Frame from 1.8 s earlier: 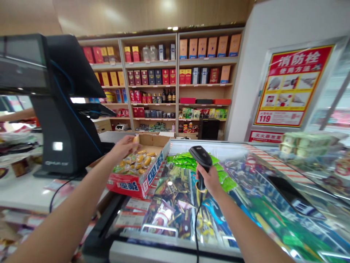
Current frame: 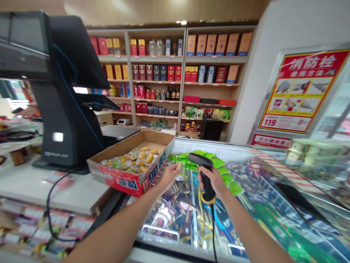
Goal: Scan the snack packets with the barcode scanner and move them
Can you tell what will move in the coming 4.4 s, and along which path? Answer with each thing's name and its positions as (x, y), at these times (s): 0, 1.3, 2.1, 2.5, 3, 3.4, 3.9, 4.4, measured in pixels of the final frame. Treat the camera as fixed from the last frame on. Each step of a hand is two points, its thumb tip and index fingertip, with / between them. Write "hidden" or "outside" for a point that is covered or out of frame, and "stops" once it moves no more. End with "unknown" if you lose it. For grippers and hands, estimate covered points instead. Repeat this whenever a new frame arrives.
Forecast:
black and yellow barcode scanner: (204, 172) (209, 167) (206, 169) (202, 174) (200, 175) (207, 170) (209, 167) (209, 167)
clear-wrapped yellow snack packet: hidden hidden (179, 159) (173, 158) (177, 161) (180, 169) (183, 173) (183, 173)
left hand: (183, 169)/(179, 172) (151, 171)/(154, 169) (181, 155)/(178, 154) (179, 158)/(176, 156) (181, 166)/(181, 159) (182, 171)/(183, 163) (157, 151)/(155, 151) unknown
right hand: (199, 167)/(198, 172) (207, 163)/(203, 165) (202, 168)/(200, 172) (196, 175)/(198, 181) (195, 175)/(196, 181) (204, 164)/(201, 168) (207, 163)/(203, 165) (206, 163)/(202, 165)

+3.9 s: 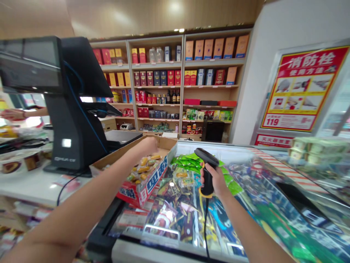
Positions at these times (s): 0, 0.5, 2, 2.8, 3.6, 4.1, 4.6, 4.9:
black and yellow barcode scanner: (207, 167) (207, 168) (198, 179) (210, 167) (209, 167) (209, 167) (204, 174) (200, 178)
clear-wrapped yellow snack packet: hidden hidden (174, 162) (187, 174) (189, 175) (189, 175) hidden hidden
clear-wrapped yellow snack packet: hidden hidden hidden hidden hidden (163, 140) (173, 163) (173, 162)
right hand: (205, 163)/(202, 166) (203, 164)/(201, 166) (192, 177)/(196, 184) (208, 160)/(205, 164) (207, 161)/(204, 165) (206, 162)/(203, 165) (198, 169)/(198, 174) (194, 175)/(197, 181)

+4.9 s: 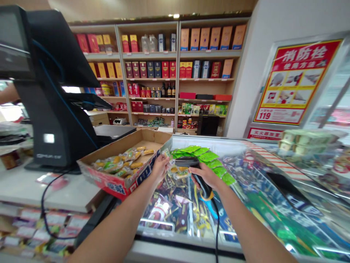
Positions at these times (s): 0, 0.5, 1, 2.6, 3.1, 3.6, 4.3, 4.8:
black and yellow barcode scanner: (194, 171) (194, 172) (204, 160) (204, 159) (202, 161) (199, 165) (194, 169) (199, 164)
clear-wrapped yellow snack packet: hidden hidden hidden hidden (159, 128) (168, 153) stops
right hand: (188, 169)/(191, 174) (188, 170)/(192, 175) (201, 154)/(198, 158) (200, 154)/(199, 159) (199, 155)/(197, 161) (193, 163)/(194, 169) (188, 169)/(193, 177) (194, 159)/(195, 164)

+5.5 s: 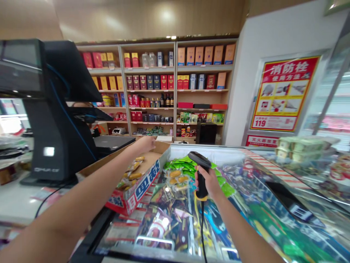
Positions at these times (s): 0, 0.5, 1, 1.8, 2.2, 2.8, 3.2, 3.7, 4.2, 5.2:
black and yellow barcode scanner: (201, 171) (200, 171) (199, 171) (192, 181) (191, 181) (202, 171) (204, 168) (204, 168) (204, 169) (195, 179)
clear-wrapped yellow snack packet: hidden hidden hidden (167, 164) (167, 165) (177, 168) (183, 180) hidden hidden hidden
clear-wrapped yellow snack packet: hidden hidden hidden hidden hidden hidden hidden hidden (131, 176) (170, 168)
left hand: (152, 149)/(152, 149) (154, 152)/(147, 153) (151, 152)/(144, 153) (170, 162)/(168, 163) (170, 162)/(169, 162) (180, 173)/(178, 172) (185, 183)/(188, 179) (131, 176)/(132, 174) (129, 184)/(132, 176) (176, 173)/(168, 166)
right hand: (197, 165)/(196, 170) (196, 167)/(195, 173) (195, 167)/(195, 175) (185, 180)/(189, 187) (185, 181)/(190, 188) (199, 165)/(197, 169) (202, 163)/(200, 167) (202, 163)/(200, 166) (201, 163)/(199, 167) (189, 177)/(191, 183)

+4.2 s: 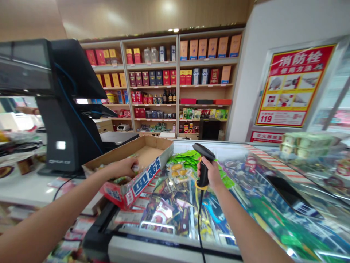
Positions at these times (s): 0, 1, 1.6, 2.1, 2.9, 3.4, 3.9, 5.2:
black and yellow barcode scanner: (204, 162) (195, 171) (195, 171) (216, 159) (212, 159) (209, 160) (207, 162) (195, 174)
clear-wrapped yellow snack packet: (135, 168) (171, 161) (172, 160) (184, 167) hidden hidden hidden hidden
left hand: (134, 175)/(137, 168) (178, 165)/(170, 159) (178, 166)/(169, 161) (185, 171)/(186, 165) (151, 158)/(150, 155) (134, 176)/(136, 169) unknown
right hand: (202, 156)/(199, 160) (190, 169)/(191, 174) (189, 169)/(191, 175) (215, 151)/(211, 156) (211, 152)/(207, 156) (208, 153)/(206, 158) (204, 155)/(202, 159) (189, 174)/(194, 181)

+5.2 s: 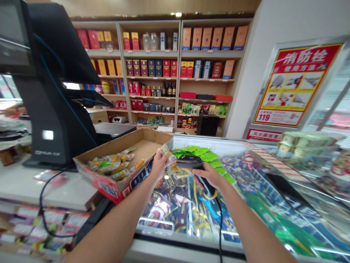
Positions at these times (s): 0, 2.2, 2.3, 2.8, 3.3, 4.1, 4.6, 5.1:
black and yellow barcode scanner: (197, 170) (209, 158) (207, 160) (199, 168) (197, 171) (203, 164) (221, 154) (218, 155)
clear-wrapped yellow snack packet: hidden hidden (161, 144) (171, 158) (168, 157) (168, 155) (183, 160) hidden
right hand: (191, 170)/(196, 177) (209, 153)/(203, 156) (205, 154)/(200, 157) (195, 166)/(195, 170) (191, 171)/(194, 176) (200, 159)/(199, 164) (223, 148)/(218, 151) (218, 149)/(213, 152)

